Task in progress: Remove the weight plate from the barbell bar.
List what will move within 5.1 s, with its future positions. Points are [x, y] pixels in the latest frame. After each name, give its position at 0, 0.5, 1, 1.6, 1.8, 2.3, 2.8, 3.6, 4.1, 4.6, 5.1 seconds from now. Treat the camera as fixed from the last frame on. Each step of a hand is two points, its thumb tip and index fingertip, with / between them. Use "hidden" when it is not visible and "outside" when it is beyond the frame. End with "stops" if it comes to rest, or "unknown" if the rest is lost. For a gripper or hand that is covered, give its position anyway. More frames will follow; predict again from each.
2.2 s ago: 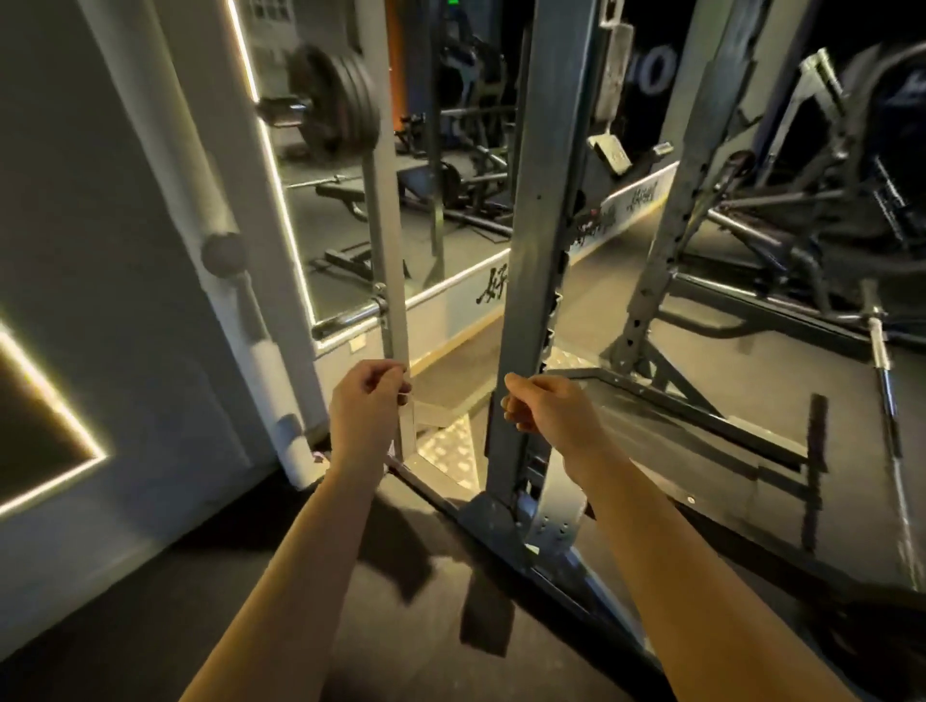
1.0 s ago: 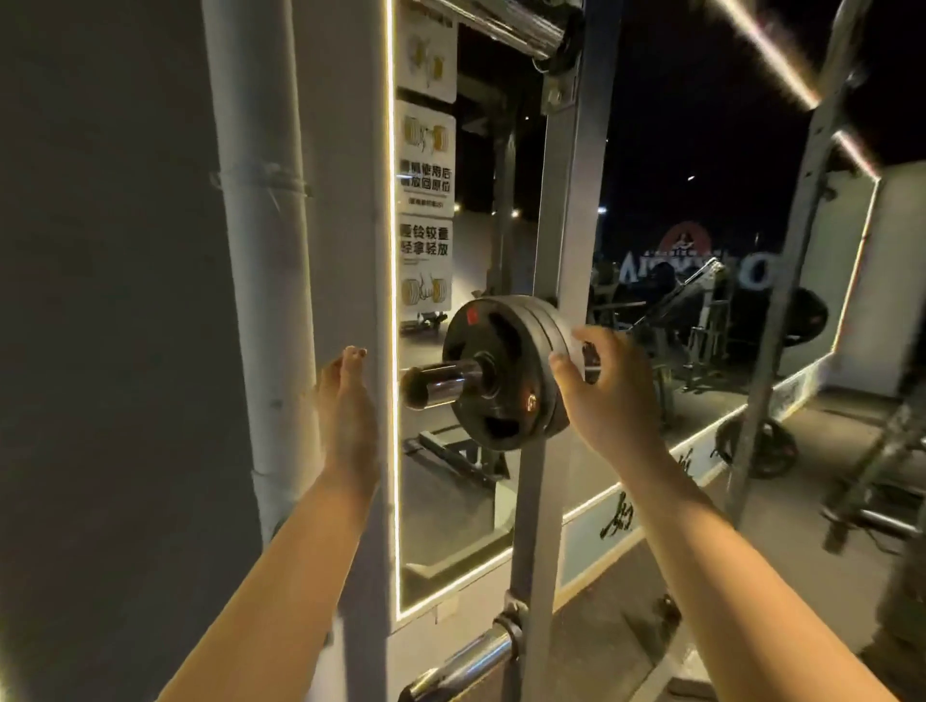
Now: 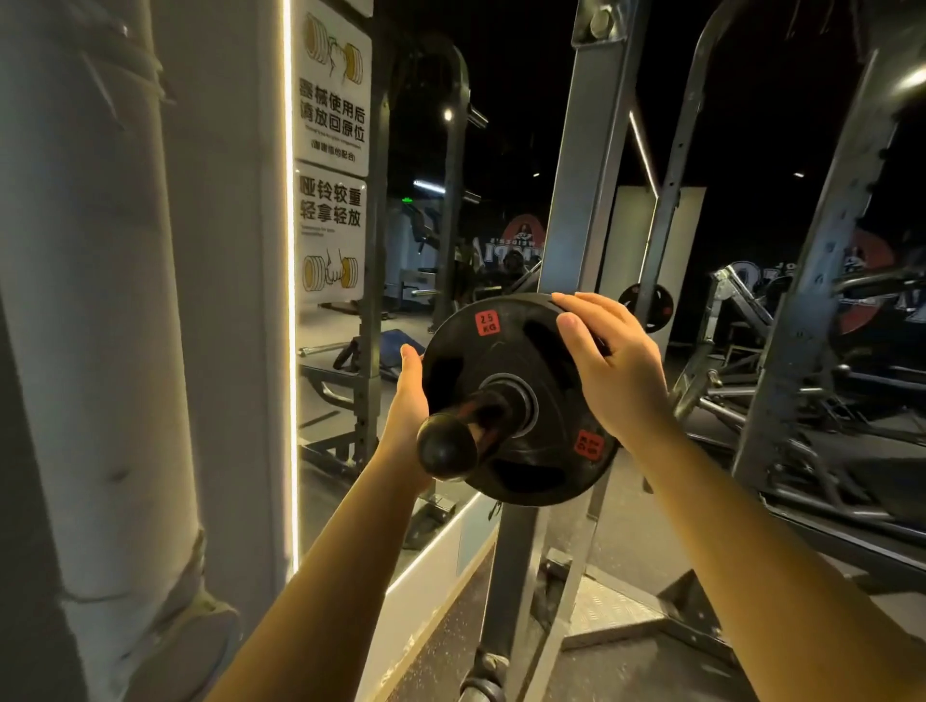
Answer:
small black 2.5 kg weight plate with red labels: [517, 401] [514, 402] [513, 403] [512, 403] [512, 405] [510, 409] [496, 413] [487, 425] [481, 423] stops
left hand: [415, 352]/[461, 367] [418, 332]/[445, 364] [408, 347]/[433, 366] [406, 361]/[431, 370] [406, 359]/[428, 367] [415, 408]/[430, 405] [404, 402]/[433, 408] [401, 377]/[419, 374] [403, 365]/[419, 363] [393, 421]/[439, 429] [378, 434]/[433, 434]
right hand: [564, 318]/[557, 297] [573, 318]/[557, 305] [497, 303]/[542, 294] [481, 298]/[544, 274] [480, 302]/[547, 275] [453, 314]/[520, 295] [477, 299]/[544, 316] [426, 277]/[479, 243] [413, 322]/[459, 285] [479, 322]/[527, 306] [409, 335]/[459, 297]

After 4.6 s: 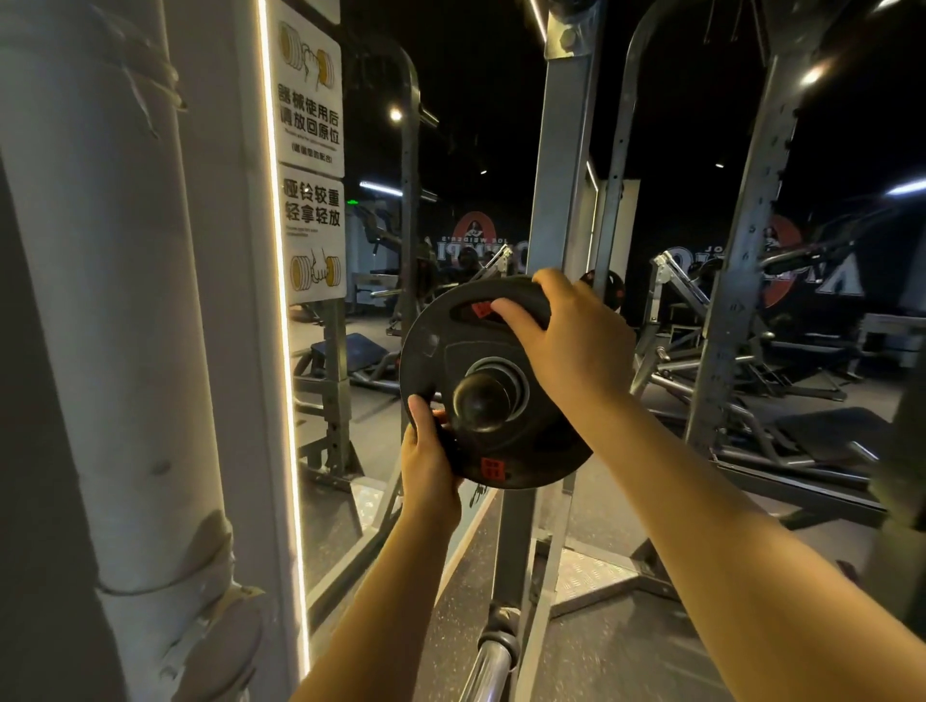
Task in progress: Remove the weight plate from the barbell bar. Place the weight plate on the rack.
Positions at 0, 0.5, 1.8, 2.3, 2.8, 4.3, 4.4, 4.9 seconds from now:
small black 2.5 kg weight plate with red labels: [498, 386] [501, 386] [491, 394] [488, 397] [484, 396] outside hidden hidden
left hand: [421, 392]/[459, 397] [411, 404]/[452, 403] [416, 435]/[490, 430] [397, 416]/[456, 436] [392, 412]/[447, 445] outside outside unknown
right hand: [498, 296]/[533, 282] [437, 313]/[471, 279] [405, 316]/[462, 276] [478, 291]/[509, 304] [486, 297]/[516, 318] outside unknown

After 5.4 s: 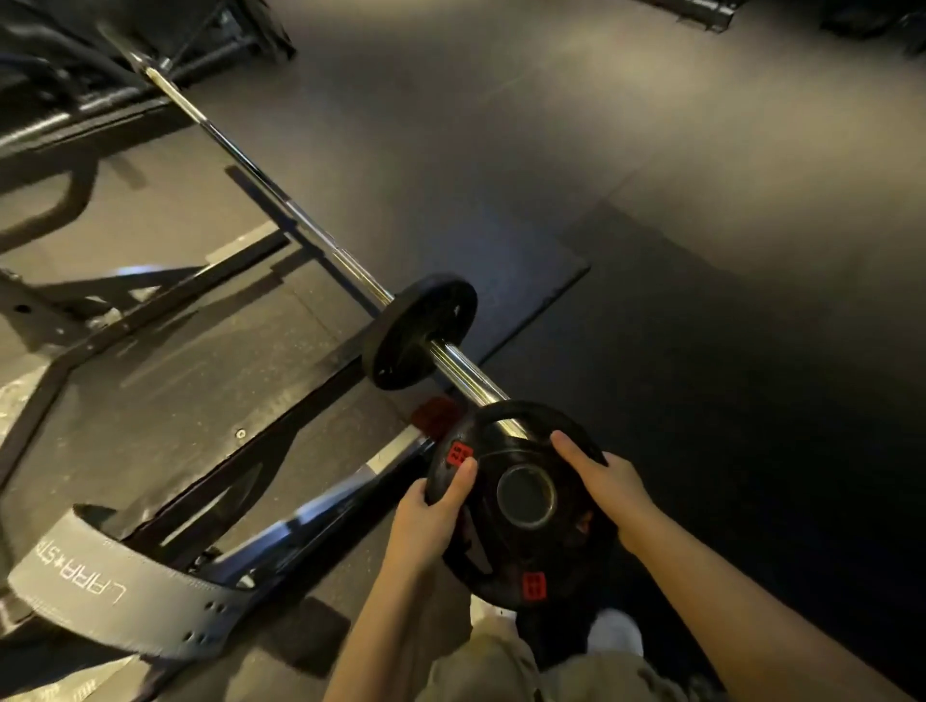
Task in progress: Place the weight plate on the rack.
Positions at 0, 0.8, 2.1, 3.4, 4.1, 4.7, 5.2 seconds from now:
small black 2.5 kg weight plate with red labels: [522, 501] [640, 464] [601, 486] [555, 452] [519, 413] [494, 387] [497, 372]
left hand: [475, 459]/[471, 480] [573, 474]/[585, 508] [547, 517]/[511, 516] [518, 480]/[484, 477] [473, 436]/[450, 437] [451, 415]/[433, 413] [428, 399]/[441, 403]
right hand: [551, 436]/[555, 463] [623, 444]/[609, 428] [624, 482]/[613, 454] [574, 436]/[570, 408] [545, 405]/[543, 384] [524, 381]/[517, 366] [490, 333]/[497, 353]

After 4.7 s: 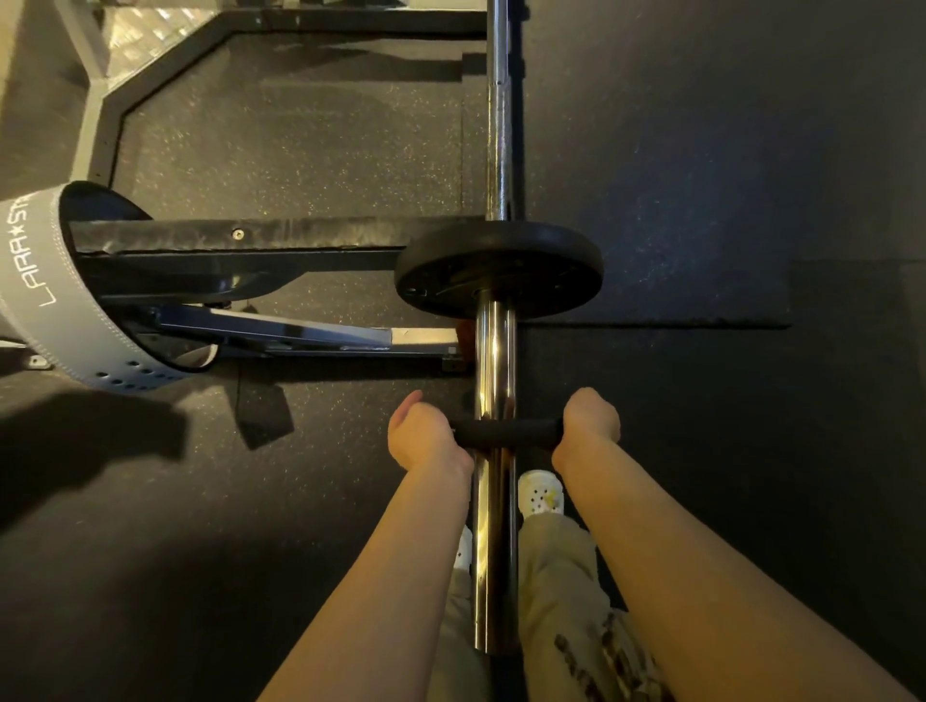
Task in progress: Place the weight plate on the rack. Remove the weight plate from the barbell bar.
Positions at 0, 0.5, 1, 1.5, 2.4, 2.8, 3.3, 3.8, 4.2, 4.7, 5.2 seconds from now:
small black 2.5 kg weight plate with red labels: [503, 433] [506, 424] [508, 419] [497, 420] [492, 371] [497, 347] [499, 325] [496, 298] [497, 302] [497, 302] hidden
left hand: [435, 412]/[423, 389] [413, 385]/[435, 392] [476, 393]/[462, 371] [412, 377]/[409, 406] [428, 328]/[425, 326] [403, 325]/[412, 317] [385, 283]/[396, 292] [393, 266]/[391, 280] [533, 307]/[531, 302] outside outside
right hand: [553, 442]/[566, 415] [568, 357]/[560, 378] [539, 388]/[550, 396] [545, 395]/[553, 397] [543, 344]/[561, 348] [566, 321]/[556, 340] [577, 301]/[562, 315] [598, 264]/[567, 298] [625, 304]/[618, 315] outside outside

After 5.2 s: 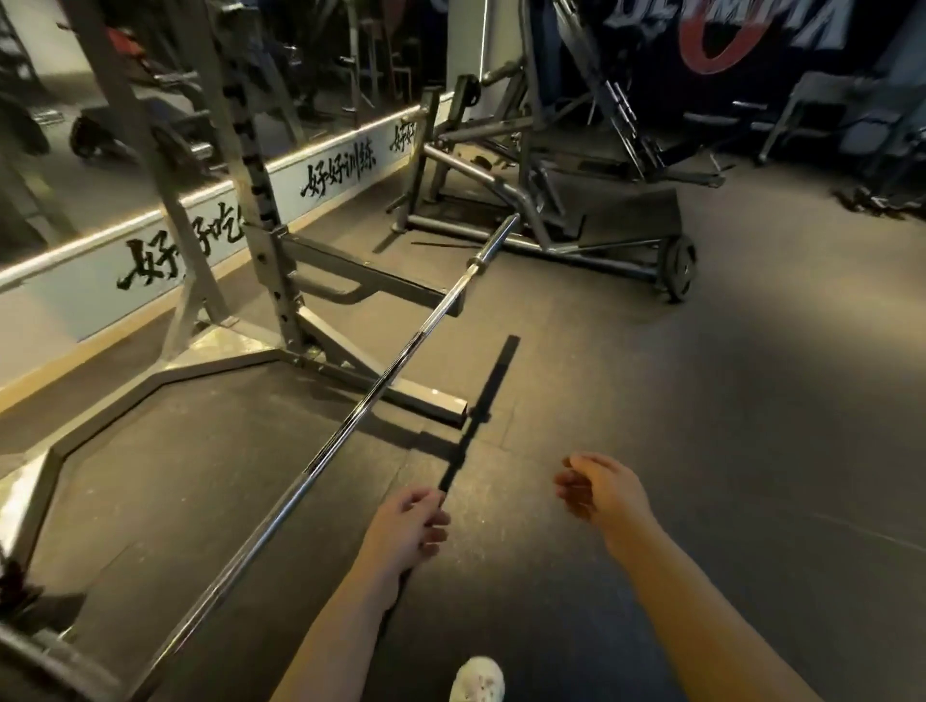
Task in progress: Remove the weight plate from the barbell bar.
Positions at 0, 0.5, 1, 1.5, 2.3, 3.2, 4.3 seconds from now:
left hand: [438, 500]/[445, 502] [569, 296]/[574, 303] [592, 240]/[593, 248] [572, 203]/[574, 204] [514, 159]/[516, 160] [419, 158]/[420, 159] [217, 123]/[209, 130]
right hand: [570, 464]/[559, 467] [640, 312]/[636, 311] [631, 239]/[629, 244] [608, 197]/[612, 198] [531, 154]/[537, 151] [407, 153]/[410, 150] [204, 102]/[204, 112]

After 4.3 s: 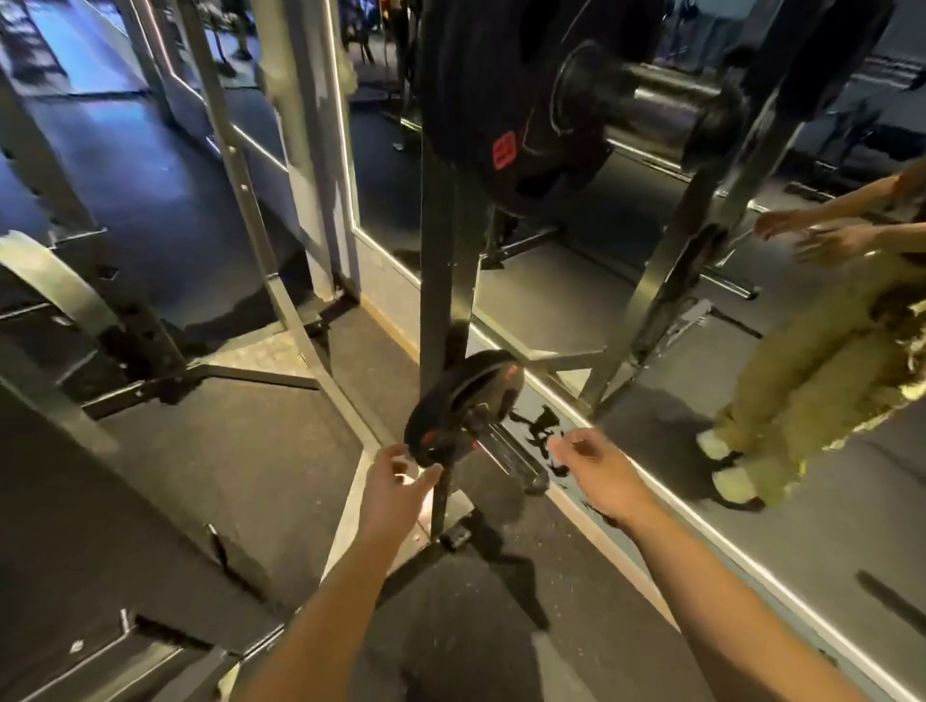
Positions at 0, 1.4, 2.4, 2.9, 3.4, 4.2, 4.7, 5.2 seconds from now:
left hand: [440, 465]/[413, 447] [447, 404]/[428, 393] [467, 394]/[448, 363] [438, 439]/[427, 423] [444, 453]/[419, 413] [440, 462]/[425, 446] [474, 403]/[462, 364] [445, 449]/[428, 430]
right hand: [547, 435]/[555, 443] [472, 395]/[458, 365] [501, 383]/[486, 363] [464, 391]/[458, 372] [487, 348]/[485, 362] [437, 366]/[448, 385] [482, 351]/[493, 369] [435, 403]/[447, 393]

